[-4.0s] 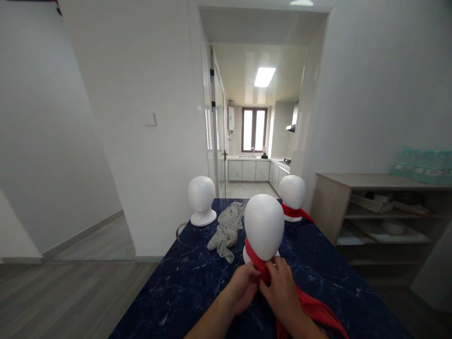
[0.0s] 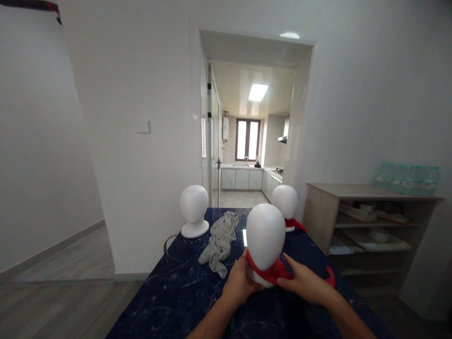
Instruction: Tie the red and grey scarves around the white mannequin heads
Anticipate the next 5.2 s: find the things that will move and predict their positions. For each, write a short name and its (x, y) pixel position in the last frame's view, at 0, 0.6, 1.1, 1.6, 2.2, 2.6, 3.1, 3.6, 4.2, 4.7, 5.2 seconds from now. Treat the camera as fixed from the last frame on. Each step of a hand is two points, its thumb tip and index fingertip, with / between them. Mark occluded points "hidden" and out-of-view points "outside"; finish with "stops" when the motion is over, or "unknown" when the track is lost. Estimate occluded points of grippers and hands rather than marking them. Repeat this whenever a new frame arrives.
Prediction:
white mannequin head: (266, 241) (288, 239) (303, 227) stops
white mannequin head: (194, 210) (194, 210) (194, 210) (194, 210) (194, 210) (195, 208) (194, 209) (215, 223) (256, 251) stops
red scarf: (275, 272) (288, 270) (306, 251) (301, 248) (315, 252) stops
left hand: (262, 291)/(251, 250) (262, 289)/(254, 251) (258, 284)/(254, 257) (258, 284)/(255, 260) (228, 245)/(224, 244) (201, 227)/(181, 221) (201, 222)/(186, 217) unknown
right hand: (283, 279)/(277, 254) (286, 261)/(287, 245) (302, 248)/(300, 234) (307, 251)/(313, 242) (271, 262)/(272, 262) (269, 259)/(270, 259) (269, 257)/(271, 257) (268, 250)/(265, 242) (270, 258)/(261, 254) (267, 261)/(258, 256) (272, 273)/(260, 249)

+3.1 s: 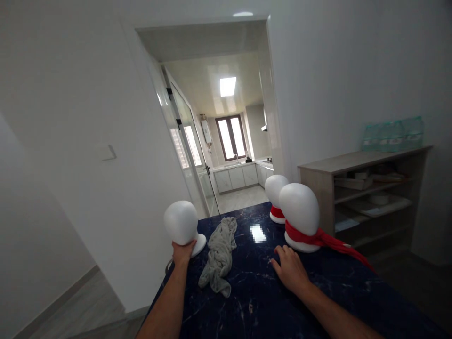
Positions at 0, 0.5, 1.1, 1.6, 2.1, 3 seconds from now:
white mannequin head: (183, 228) (207, 239) (255, 261) stops
right hand: (274, 258)/(275, 257) (269, 253)/(265, 243) (272, 263)/(262, 260) (269, 267)/(260, 263) (278, 277)/(261, 253) (279, 271)/(267, 252)

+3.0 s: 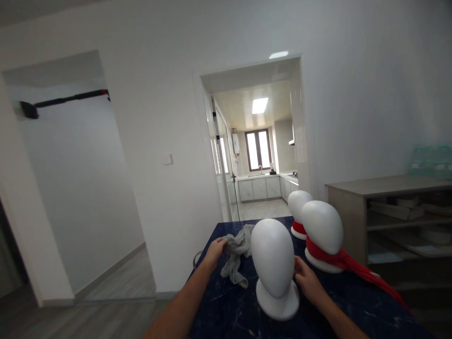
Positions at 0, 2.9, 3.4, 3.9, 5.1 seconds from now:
grey scarf: (237, 250) (299, 295) (302, 312) (298, 318) (296, 307)
left hand: (233, 237)/(233, 242) (220, 267)/(230, 263) (258, 307)/(269, 305) outside/(305, 337) (299, 317)/(300, 305)
right hand: (296, 278)/(286, 259) (295, 268)/(300, 277) (296, 269)/(303, 279) (297, 271)/(301, 278) (293, 319)/(285, 300)

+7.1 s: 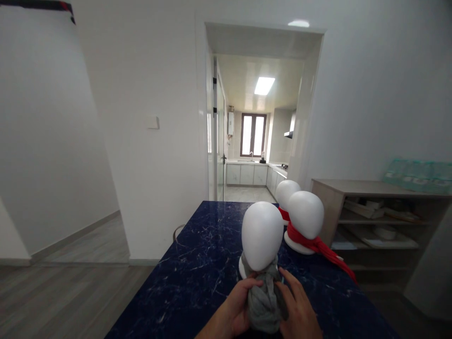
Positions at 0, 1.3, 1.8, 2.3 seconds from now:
grey scarf: (263, 299) (292, 284) (302, 282) (298, 272)
left hand: (262, 283)/(269, 271) (260, 280)/(267, 271) (248, 293)/(251, 247) (249, 293)/(247, 245)
right hand: (285, 311)/(273, 286) (325, 286)/(313, 290) (348, 282)/(334, 277) unknown

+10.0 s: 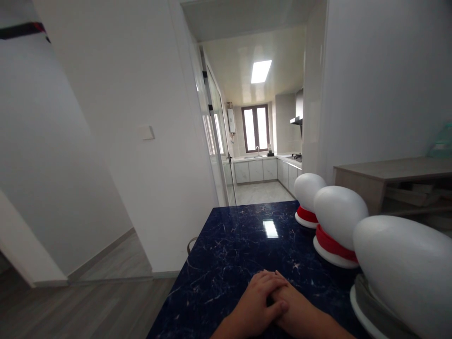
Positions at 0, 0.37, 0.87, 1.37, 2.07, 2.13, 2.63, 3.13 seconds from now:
white mannequin head: (404, 277) (404, 277) (404, 277) (401, 281) (295, 248) (281, 235) (254, 225) (252, 224)
grey scarf: (374, 307) (374, 307) (374, 307) (374, 307) (351, 319) (332, 302) (349, 281) (339, 278)
left hand: (289, 312)/(290, 284) (290, 312)/(290, 284) (269, 276)/(277, 276) (273, 282)/(278, 282) (244, 257)/(249, 252) (239, 255)/(242, 249) (249, 266)/(242, 248) (254, 267)/(239, 243)
right hand: (267, 312)/(254, 284) (266, 312)/(253, 285) (266, 316)/(252, 298) (404, 260)/(418, 225) (283, 234)/(299, 198) (268, 221)/(284, 191) (242, 212)/(255, 194) (273, 254)/(265, 242)

